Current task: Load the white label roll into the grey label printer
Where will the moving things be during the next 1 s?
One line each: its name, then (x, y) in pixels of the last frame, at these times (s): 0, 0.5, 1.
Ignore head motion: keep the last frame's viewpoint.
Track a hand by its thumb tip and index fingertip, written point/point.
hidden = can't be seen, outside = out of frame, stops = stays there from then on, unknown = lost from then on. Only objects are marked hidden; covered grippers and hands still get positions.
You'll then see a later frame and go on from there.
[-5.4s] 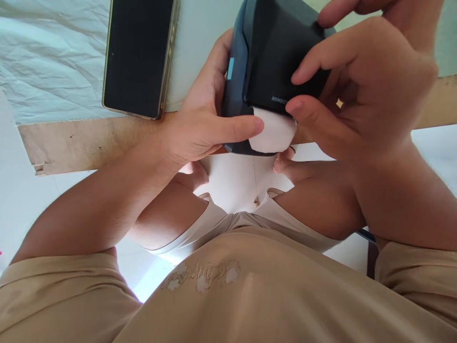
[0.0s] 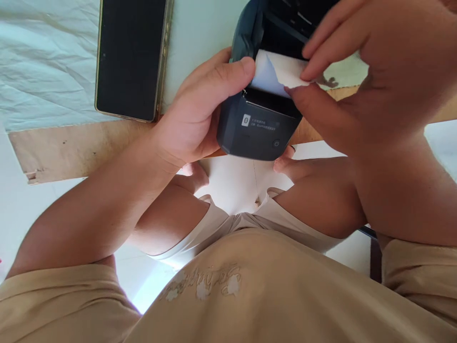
grey label printer: (266, 84) (275, 75) (277, 79)
white label roll: (280, 72) (274, 94) (273, 115)
left hand: (254, 52)/(276, 74) (269, 106)/(268, 43) (271, 119)/(266, 26)
right hand: (299, 82)/(295, 86) (274, 160)/(272, 135) unknown

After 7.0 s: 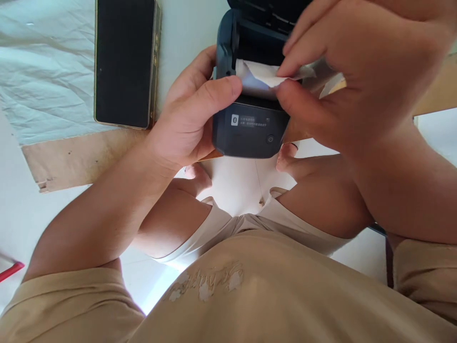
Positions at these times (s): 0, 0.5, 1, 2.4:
white label roll: hidden (255, 95) (262, 107) (263, 126)
left hand: (241, 76)/(251, 65) (245, 100)/(244, 60) (259, 118)/(249, 70) (207, 31)/(261, 43)

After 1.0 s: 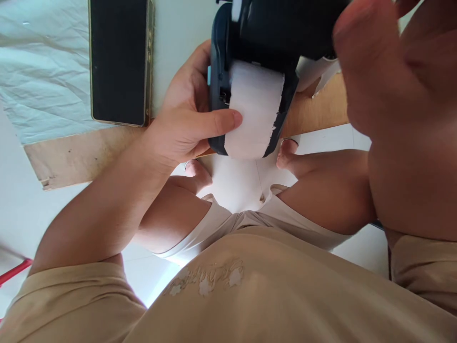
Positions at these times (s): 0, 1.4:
white label roll: (255, 100) (258, 120)
left hand: (251, 111)/(241, 63) (197, 23)/(254, 34)
right hand: (363, 28)/outside (284, 93)/(298, 9)

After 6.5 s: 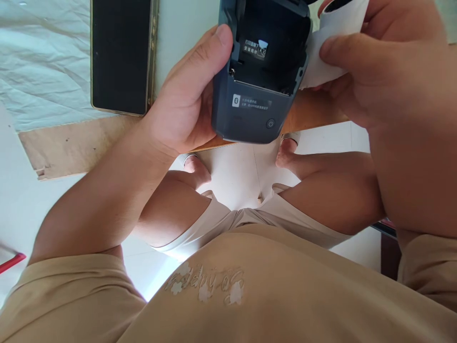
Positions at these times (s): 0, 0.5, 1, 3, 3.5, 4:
grey label printer: (261, 67) (261, 66) (256, 65) (261, 56) (267, 58) (265, 62)
white label roll: hidden (346, 30) hidden (256, 72) (263, 89) (259, 117)
left hand: (223, 21)/(278, 45) (212, 27)/(281, 48) (237, 56)/(252, 40) (252, 93)/(248, 46) (258, 109)/(254, 22) (240, 66)/(248, 16)

